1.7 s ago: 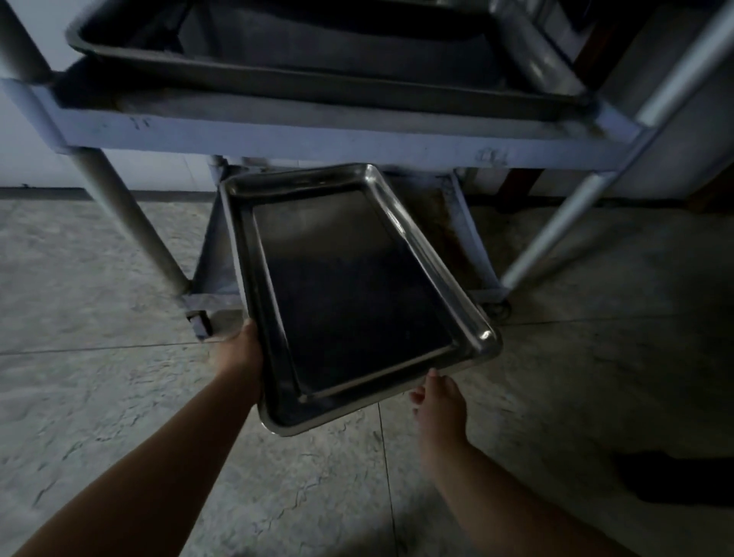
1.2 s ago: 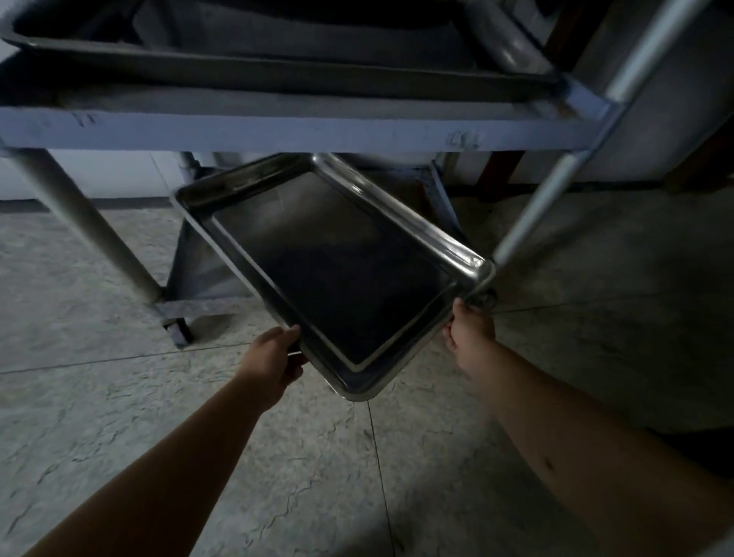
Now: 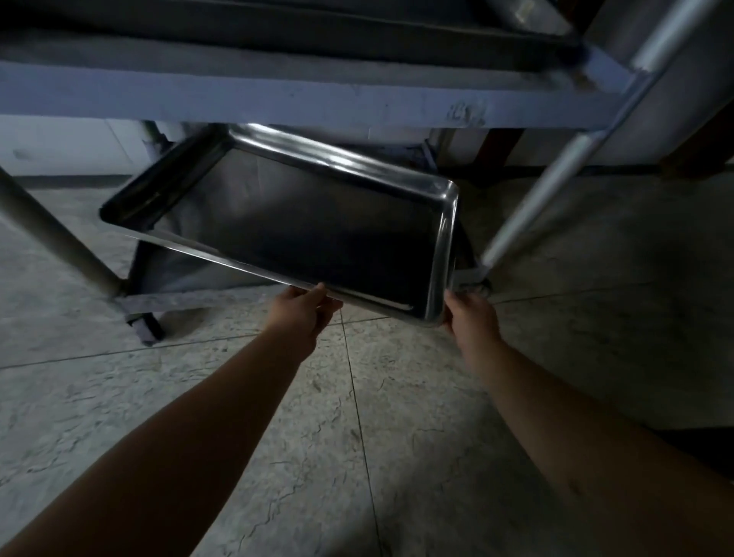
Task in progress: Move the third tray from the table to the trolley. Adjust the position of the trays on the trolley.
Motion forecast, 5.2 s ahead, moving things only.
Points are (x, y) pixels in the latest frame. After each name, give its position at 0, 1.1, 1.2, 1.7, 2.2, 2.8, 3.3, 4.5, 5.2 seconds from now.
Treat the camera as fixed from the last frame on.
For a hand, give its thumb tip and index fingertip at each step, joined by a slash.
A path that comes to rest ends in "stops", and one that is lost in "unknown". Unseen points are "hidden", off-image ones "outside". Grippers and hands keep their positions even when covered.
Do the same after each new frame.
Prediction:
shiny steel tray: (298, 224) (302, 201) (300, 202) (314, 192) stops
left hand: (322, 289)/(324, 290) (326, 253)/(312, 260) (327, 250)/(314, 255) (336, 316)/(315, 268) (321, 337)/(271, 255) unknown
right hand: (444, 291)/(440, 298) (408, 287)/(419, 248) (402, 293)/(410, 250) (379, 318)/(401, 263) (372, 373)/(400, 286) unknown

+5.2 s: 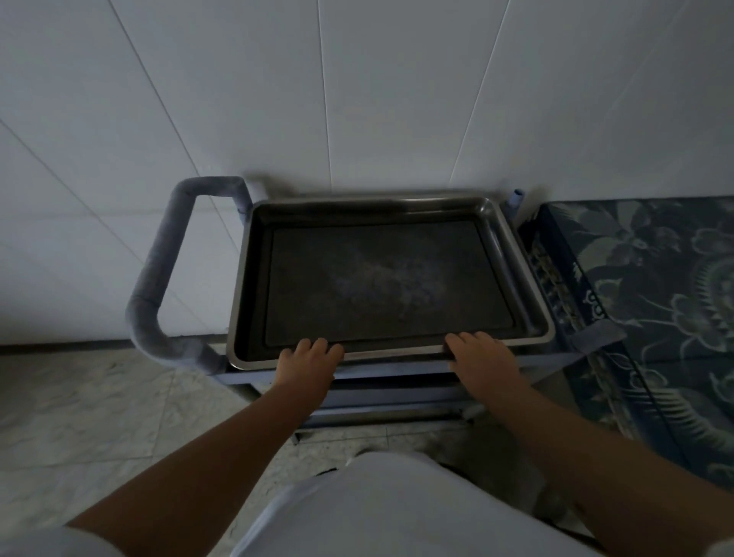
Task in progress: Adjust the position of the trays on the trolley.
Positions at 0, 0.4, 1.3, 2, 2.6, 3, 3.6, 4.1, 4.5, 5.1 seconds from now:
shiny steel tray: (376, 412) (376, 412) (376, 412) (376, 412) (376, 412) (376, 412) (376, 412) (376, 412) (376, 412) (368, 386)
dark steel tray: (390, 382) (390, 382) (390, 382) (390, 382) (379, 354) (376, 354) (377, 349) (371, 351) (371, 351) hidden
left hand: (325, 377)/(334, 349) (331, 388)/(332, 360) (407, 556)/(362, 479) (369, 441)/(348, 399) (353, 421)/(339, 386) (356, 432)/(339, 397) (356, 454)/(341, 413) (354, 482)/(343, 445) (360, 452)/(348, 420) (354, 435)/(344, 411)
right hand: (449, 357)/(448, 335) (452, 382)/(452, 356) (479, 550)/(479, 462) (399, 442)/(412, 394) (390, 428)/(398, 384) (392, 441)/(401, 397) (391, 452)/(405, 406) (375, 481)/(394, 439) (383, 463)/(392, 421) (392, 437)/(395, 408)

